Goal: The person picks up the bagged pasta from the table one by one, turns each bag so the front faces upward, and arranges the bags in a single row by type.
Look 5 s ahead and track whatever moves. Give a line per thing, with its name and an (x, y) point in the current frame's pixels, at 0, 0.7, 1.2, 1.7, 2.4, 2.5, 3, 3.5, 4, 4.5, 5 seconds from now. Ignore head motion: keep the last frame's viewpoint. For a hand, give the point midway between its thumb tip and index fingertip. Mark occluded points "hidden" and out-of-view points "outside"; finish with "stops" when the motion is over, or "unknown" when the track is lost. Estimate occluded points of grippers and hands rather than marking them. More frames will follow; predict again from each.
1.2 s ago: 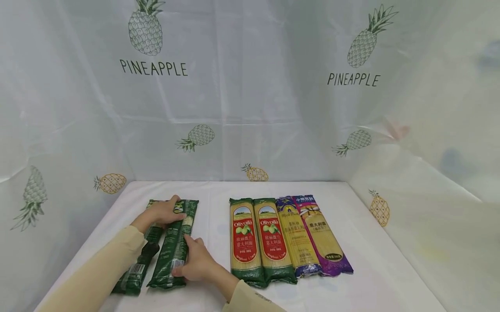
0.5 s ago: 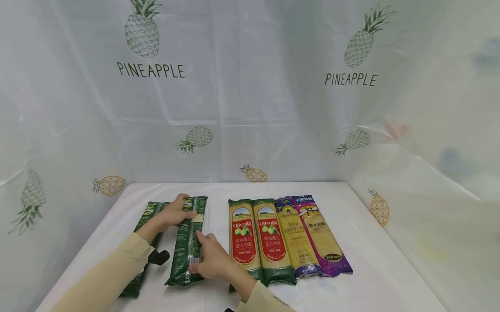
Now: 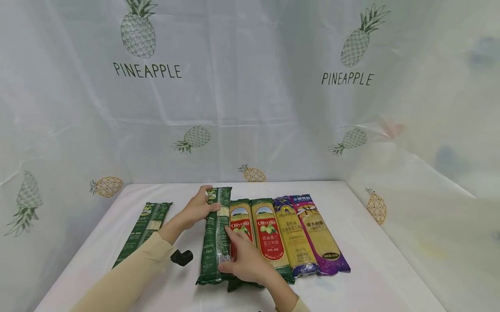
green Olivoila spaghetti bag: (216, 233) (231, 232) (233, 230) (234, 228) stops
left hand: (215, 196) (228, 193) (230, 194) (234, 193) (227, 190) (227, 191) (227, 193) (234, 195) (232, 197) (229, 194) (228, 193)
right hand: (219, 250) (241, 238) (240, 237) (240, 237) (244, 233) (244, 235) (242, 239) (239, 238) (239, 235) stops

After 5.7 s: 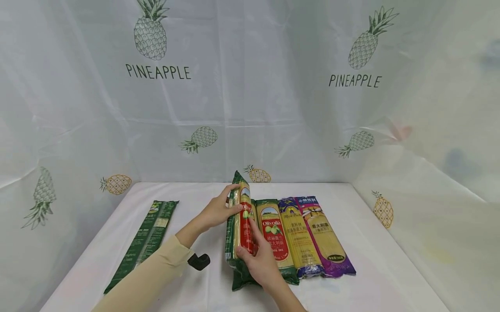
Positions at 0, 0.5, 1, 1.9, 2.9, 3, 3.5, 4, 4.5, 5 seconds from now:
green Olivoila spaghetti bag: (239, 224) (238, 222) (238, 223) (238, 226) (232, 230) (230, 231) (227, 235) (217, 239) stops
left hand: (242, 196) (238, 196) (234, 195) (234, 194) (229, 195) (229, 195) (226, 200) (215, 203) (215, 209) (217, 211)
right hand: (242, 233) (243, 231) (251, 233) (246, 233) (239, 236) (239, 236) (234, 244) (222, 247) (220, 251) (219, 252)

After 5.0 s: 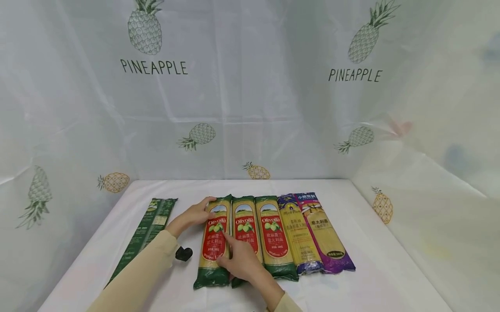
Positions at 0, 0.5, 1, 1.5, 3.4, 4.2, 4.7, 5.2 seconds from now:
green Olivoila spaghetti bag: (145, 241) (145, 241) (145, 241) (145, 241) (144, 241) (177, 228) (222, 227) (244, 226)
left hand: (216, 208) (216, 209) (216, 209) (214, 208) (151, 210) (177, 196) (219, 191) (237, 186)

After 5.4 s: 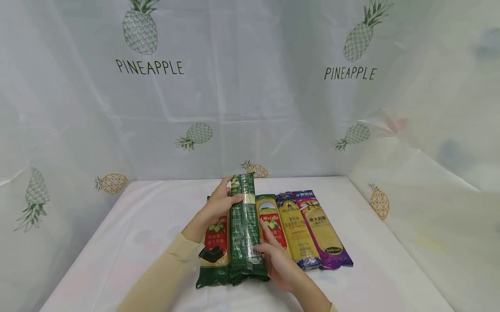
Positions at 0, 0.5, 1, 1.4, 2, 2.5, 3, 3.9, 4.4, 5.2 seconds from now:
left hand: (238, 185) (238, 188) (242, 189) (245, 188) (239, 188) (242, 189) (249, 192) (243, 193) (244, 195) (247, 194)

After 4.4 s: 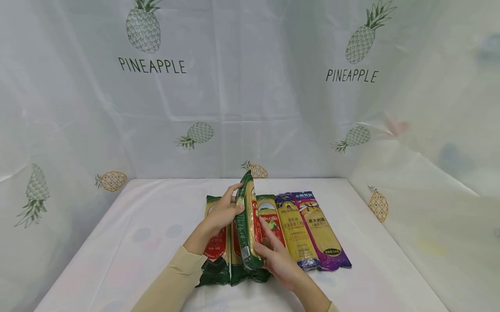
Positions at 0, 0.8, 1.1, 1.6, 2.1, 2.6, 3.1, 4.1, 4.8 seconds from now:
green Olivoila spaghetti bag: (249, 222) (248, 221) (247, 221) (244, 223) (246, 223) (244, 225) (241, 226) (230, 231) (193, 233)
left hand: (244, 195) (247, 194) (246, 196) (241, 195) (240, 196) (240, 193) (236, 193) (224, 196) (194, 201)
right hand: (258, 230) (253, 232) (251, 232) (256, 230) (256, 230) (253, 231) (249, 234) (239, 237) (198, 240)

